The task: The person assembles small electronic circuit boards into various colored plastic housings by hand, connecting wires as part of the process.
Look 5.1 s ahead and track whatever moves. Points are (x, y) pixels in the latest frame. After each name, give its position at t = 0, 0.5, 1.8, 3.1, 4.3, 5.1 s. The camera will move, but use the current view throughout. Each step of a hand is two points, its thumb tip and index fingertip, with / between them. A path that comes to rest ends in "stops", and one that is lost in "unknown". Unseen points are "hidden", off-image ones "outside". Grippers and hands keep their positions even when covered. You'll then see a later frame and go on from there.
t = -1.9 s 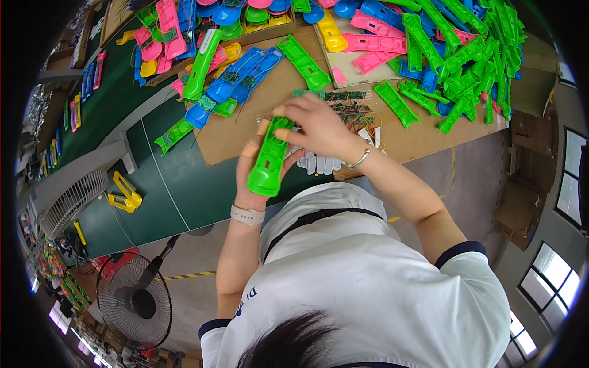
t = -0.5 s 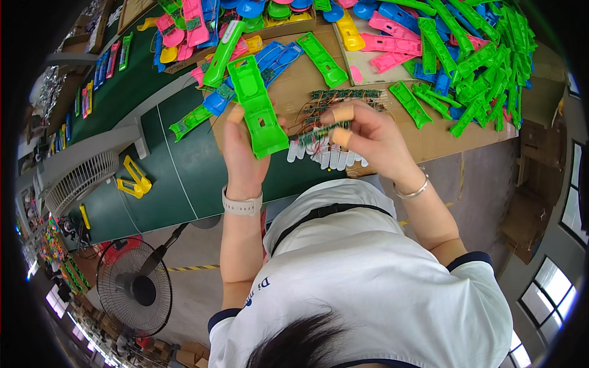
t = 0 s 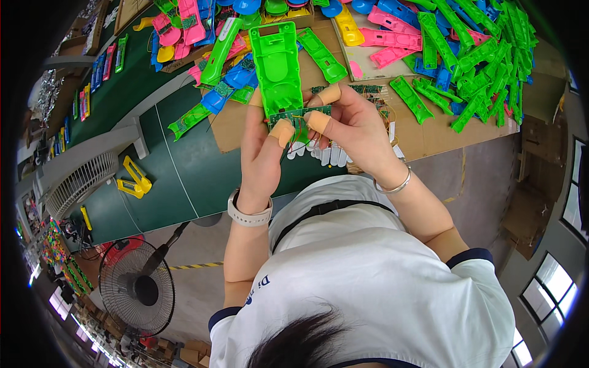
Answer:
green plastic housing: (279, 81) (281, 84) (262, 80) (294, 107) (316, 132) (246, 58)
small wired circuit board: (286, 117) (286, 124) (267, 92) (279, 135) (307, 160) hidden
left hand: (280, 115)/(278, 79) (284, 122)/(269, 83) (258, 98)/(266, 71) (272, 143)/(270, 108) (302, 166)/(302, 129) (247, 85)/(230, 69)
right hand: (308, 118)/(310, 109) (307, 120)/(308, 111) (298, 144)/(287, 121) (326, 94)/(320, 113) (335, 93)/(311, 88) (350, 79)/(354, 70)

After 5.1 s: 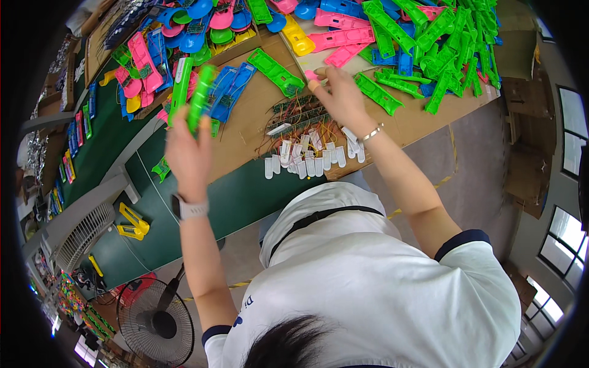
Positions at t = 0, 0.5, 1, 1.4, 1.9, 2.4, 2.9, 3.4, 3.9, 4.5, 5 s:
green plastic housing: (200, 98) (180, 83) (177, 97) stops
green plastic housing: (276, 73) (269, 74) (244, 99) (222, 114) (235, 134) (242, 138) (230, 131) (224, 130) (234, 118) (242, 116) (247, 124)
small wired circuit board: hidden hidden hidden (293, 124) (277, 126) (281, 121) (276, 138) (272, 170) (252, 153) (251, 154) (255, 159)
left hand: (208, 122)/(190, 110) (196, 114)/(184, 98) (250, 98)/(260, 87) (240, 118)/(238, 105) (265, 137)/(259, 119) (260, 142)/(258, 123) (268, 151)/(246, 126) (203, 143)/(223, 119) (250, 156)/(234, 114) (251, 154)/(239, 119) (249, 161)/(248, 126)
right hand: (306, 89)/(309, 79) (284, 76)/(294, 70) (273, 103)/(276, 92) (289, 131)/(280, 111) (284, 139)/(261, 112) (293, 126)/(284, 109) (286, 142)/(282, 127) (281, 155)/(273, 142) (264, 154)/(260, 144) (264, 149)/(268, 138) (258, 147)/(248, 118)

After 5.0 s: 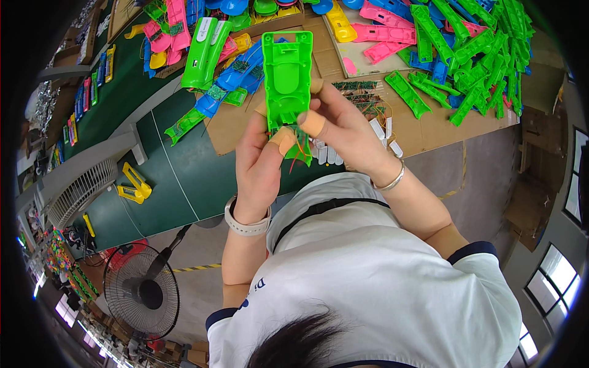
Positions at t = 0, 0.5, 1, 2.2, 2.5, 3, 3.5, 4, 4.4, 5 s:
green plastic housing: (288, 94) (235, 85) (274, 97) (305, 137) (323, 131) (234, 45) (242, 60) stops
green plastic housing: (407, 95) (407, 95) (407, 95) (407, 95) (407, 95) (400, 89) (272, 134) (277, 106) (303, 107) (258, 96)
small wired circuit board: (289, 132) (250, 96) (277, 127) (295, 158) (306, 152) (267, 105) (233, 65) stops
left hand: (285, 132)/(289, 96) (246, 96)/(246, 76) (277, 131)/(272, 96) (296, 160)/(303, 136) (301, 157)/(312, 140) (227, 71)/(217, 42) (268, 130)/(278, 121) (296, 134)/(286, 114) (298, 123)/(278, 108) (239, 108)/(262, 82)
right hand: (299, 118)/(290, 88) (304, 146)/(292, 122) (311, 90)/(305, 108) (324, 109)/(303, 112) (344, 109)/(324, 113) (403, 102)/(414, 83) (308, 119)/(311, 99) (326, 126)/(329, 115) (323, 122)/(328, 112) (299, 153)/(302, 130)

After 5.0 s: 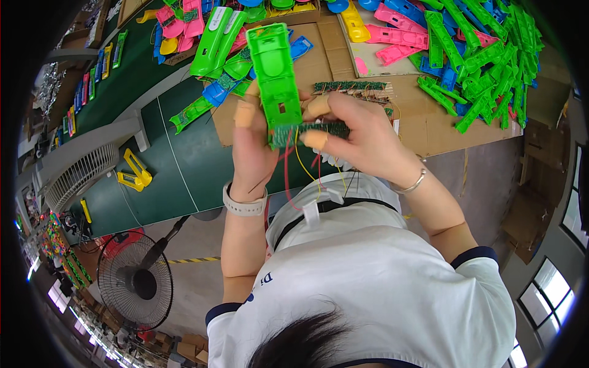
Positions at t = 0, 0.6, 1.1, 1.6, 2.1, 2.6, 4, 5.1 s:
green plastic housing: (275, 85) (294, 75) (296, 77) (304, 79) (277, 76) (295, 86) (259, 77) (293, 86)
small wired circuit board: (284, 137) (289, 120) (291, 121) (290, 125) (276, 116) (281, 125) (265, 85) (291, 115)
strip of wired circuit boards: (324, 130) (328, 118) (331, 119) (331, 120) (322, 111) (322, 126) (356, 81) hidden
left hand: (254, 96)/(278, 73) (290, 124)/(279, 77) (295, 126)/(284, 81) (291, 128)/(281, 83) (272, 116)/(267, 82) (279, 128)/(277, 86) (250, 87)/(265, 67) (299, 118)/(286, 89)
right hand: (310, 146)/(315, 123) (317, 129)/(332, 108) (319, 129)/(333, 110) (318, 125)/(328, 109) (388, 120)/(375, 118) (319, 125)/(326, 110) (298, 148)/(287, 129) (329, 68)/(338, 68)

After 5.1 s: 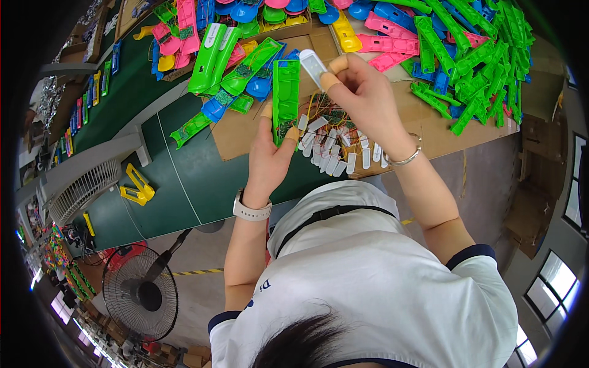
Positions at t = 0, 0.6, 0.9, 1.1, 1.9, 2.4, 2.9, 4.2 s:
green plastic housing: (286, 101) (297, 113) (302, 118) (305, 121) (319, 126) (320, 128) (323, 126) (344, 130)
small wired circuit board: (286, 129) (296, 141) (300, 146) (302, 147) (311, 149) (312, 148) (315, 152) (326, 165)
left hand: (295, 132)/(281, 103) (305, 142)/(286, 117) (304, 148)/(295, 133) (309, 147)/(302, 134) (317, 149)/(310, 136) (318, 150)/(311, 134) (323, 154)/(311, 135) (331, 167)/(320, 135)
right hand: (321, 82)/(329, 80) (315, 89)/(310, 76) (315, 92)/(311, 82) (316, 97)/(312, 88) (326, 98)/(324, 92) (322, 99)/(322, 90) (319, 101)/(320, 91) (328, 97)/(314, 83)

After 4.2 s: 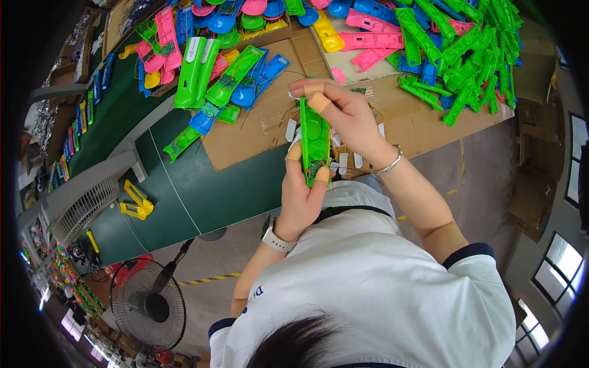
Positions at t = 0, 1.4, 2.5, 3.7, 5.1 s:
green plastic housing: (316, 141) (305, 132) (240, 81) stops
yellow plastic housing: (327, 32) (327, 32) (327, 56) (251, 113) (276, 98)
small wired circuit board: (316, 169) (288, 159) (238, 85) stops
strip of wired circuit boards: hidden (334, 92) (334, 92) (315, 132) (301, 139)
left hand: (320, 170)/(306, 140) (292, 163)/(290, 147) (282, 97)/(286, 87) (258, 121)/(256, 111) (281, 145)/(268, 100)
right hand: (309, 102)/(295, 88) (321, 136)/(316, 130) (334, 69)/(339, 59) (321, 137)/(324, 121) (305, 149)/(321, 126)

